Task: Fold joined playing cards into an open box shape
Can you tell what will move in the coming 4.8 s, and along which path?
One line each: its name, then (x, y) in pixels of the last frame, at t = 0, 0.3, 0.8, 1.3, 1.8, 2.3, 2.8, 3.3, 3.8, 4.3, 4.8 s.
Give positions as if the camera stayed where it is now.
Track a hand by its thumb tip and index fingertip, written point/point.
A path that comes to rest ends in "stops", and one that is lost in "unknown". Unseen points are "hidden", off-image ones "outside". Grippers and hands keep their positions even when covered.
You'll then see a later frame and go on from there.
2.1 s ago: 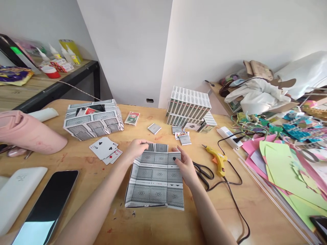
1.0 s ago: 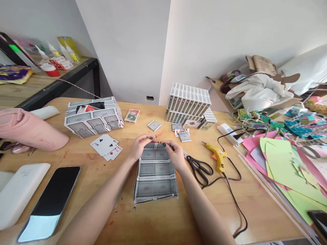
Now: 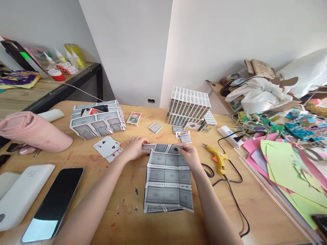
sheet of joined playing cards: (169, 178) (165, 177) (161, 174) (145, 176) (135, 178) (135, 177) (134, 178) (133, 179) (131, 181) stops
single playing card: (148, 148) (143, 137) (152, 137) (173, 135) (164, 146) (163, 146) (161, 148) (161, 149) (161, 152) (161, 153) (162, 154)
left hand: (149, 152)/(149, 145) (141, 141)/(140, 142) (151, 141)/(149, 132) (145, 147)/(148, 147) (146, 146)/(153, 147) (147, 146)/(152, 146) (147, 146)/(152, 147) (148, 153)/(146, 151) (148, 156)/(146, 154) (146, 157)/(147, 152) (138, 156)/(137, 158)
right hand: (176, 149)/(174, 147) (173, 148)/(170, 146) (162, 142)/(159, 141) (184, 137)/(178, 136) (171, 146)/(170, 146) (170, 147)/(169, 147) (168, 148)/(164, 147) (168, 148)/(161, 148) (166, 149)/(161, 150) stops

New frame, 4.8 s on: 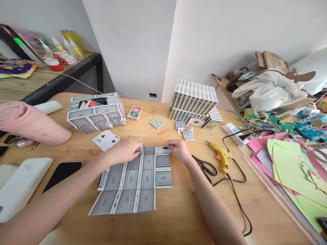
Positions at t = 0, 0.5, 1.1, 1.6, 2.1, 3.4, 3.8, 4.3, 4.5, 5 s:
sheet of joined playing cards: (131, 178) (131, 178) (130, 178) (128, 181) (128, 181) (154, 173) (155, 170) (157, 173) (158, 173) (147, 174)
single playing card: (163, 150) (163, 150) (162, 151) (162, 153) (162, 152) (158, 138) (157, 137) (162, 138) (163, 139) (158, 139)
left hand: (139, 152)/(137, 153) (139, 151)/(138, 153) (140, 153)/(140, 152) (144, 153)/(141, 153) (144, 154)/(146, 150) (153, 136)/(155, 140) (153, 137)/(155, 141) (158, 132)/(156, 141) (159, 133)/(156, 141) (157, 131)/(151, 140)
right hand: (168, 146)/(163, 147) (166, 148)/(160, 148) (164, 150)/(160, 152) (164, 151)/(160, 152) (162, 153)/(159, 151) (165, 150)/(158, 135) (161, 156)/(157, 134) (169, 138)/(160, 138) (168, 135)/(165, 137) (164, 137)/(162, 140)

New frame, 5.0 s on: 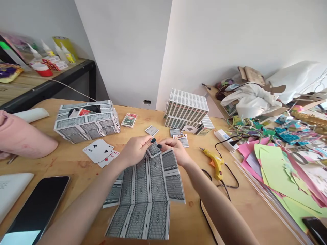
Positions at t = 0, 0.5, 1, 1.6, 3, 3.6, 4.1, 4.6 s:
sheet of joined playing cards: (143, 186) (140, 192) (143, 193) (139, 188) (143, 191) (142, 179) (144, 179) (145, 174)
single playing card: (154, 148) (154, 153) (157, 153) (157, 156) (156, 152) (157, 147) (158, 148) (151, 147)
left hand: (153, 140)/(146, 149) (156, 144)/(148, 154) (156, 145)/(150, 154) (155, 147)/(153, 152) (150, 145)/(154, 148) (152, 145)/(156, 143) (152, 150)/(159, 146) (144, 156)/(157, 143)
right hand: (160, 146)/(158, 149) (158, 150)/(163, 154) (163, 155)/(165, 159) (166, 159)/(162, 163) (164, 156)/(165, 158) (157, 173)/(162, 141) (158, 172)/(164, 142) (170, 153)/(157, 143)

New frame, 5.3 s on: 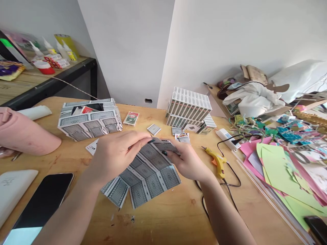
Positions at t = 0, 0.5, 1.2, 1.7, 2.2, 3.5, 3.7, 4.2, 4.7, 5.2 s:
sheet of joined playing cards: (143, 173) (143, 174) (143, 174) (152, 175) (158, 179) (157, 185) (154, 184) (148, 186) (146, 188) (150, 188)
single playing card: (154, 140) (152, 136) (152, 136) (157, 141) hidden (151, 147) (152, 146) (151, 142) (149, 143) (150, 146)
left hand: (146, 140)/(151, 138) (144, 135)/(147, 135) (144, 136)/(148, 134) (145, 144)/(157, 141) (150, 145)/(157, 147) (146, 144)/(146, 151) (150, 142)/(152, 145) (149, 156)/(152, 151) (149, 156)/(150, 150) (147, 160)/(149, 156)
right hand: (170, 153)/(155, 142) (170, 152)/(155, 146) (170, 152)/(158, 147) (172, 148)/(161, 142) (172, 148)/(164, 149) (160, 145)/(155, 147) (162, 144)/(157, 145) (162, 147)/(163, 149) (163, 149)/(163, 152) (162, 144)/(163, 148)

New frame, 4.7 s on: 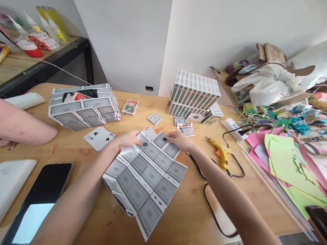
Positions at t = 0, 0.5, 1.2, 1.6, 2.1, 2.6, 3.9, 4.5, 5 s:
sheet of joined playing cards: (146, 178) (150, 178) (148, 178) (131, 151) (130, 157) stops
single playing card: (149, 133) (149, 136) (153, 137) (161, 135) (161, 140) stops
left hand: (149, 147)/(151, 141) (147, 151)/(149, 146) (147, 148)/(151, 138) (134, 166)/(144, 158) (147, 158)/(152, 146) stops
right hand: (164, 140)/(164, 142) (163, 135)/(164, 138) (160, 136)/(164, 138) (166, 144)/(166, 142) (159, 158)/(159, 157) (162, 169)/(176, 144) (159, 176)/(162, 158) (163, 175)/(165, 150) (165, 174)/(166, 148)

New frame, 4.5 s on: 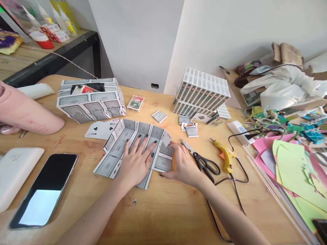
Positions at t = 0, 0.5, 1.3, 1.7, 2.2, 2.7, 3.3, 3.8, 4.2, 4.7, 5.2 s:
sheet of joined playing cards: (133, 151) (133, 151) (133, 151) (133, 151) (133, 151) (134, 152) (144, 175) (145, 173) (145, 174) (150, 171) (157, 175)
single playing card: (167, 139) (167, 139) (167, 139) (167, 139) (167, 139) (167, 139) (161, 137) (161, 130) (161, 131) (162, 132) (161, 136)
right hand: (165, 173)/(168, 148) (167, 173)/(169, 147) (167, 174)/(174, 142) (167, 151)/(165, 157) (169, 154)/(168, 158) (171, 151)/(170, 152) (176, 145)/(171, 141) (178, 143)/(173, 139) (178, 144)/(174, 139) (179, 136)/(172, 136) (175, 139)/(168, 139)

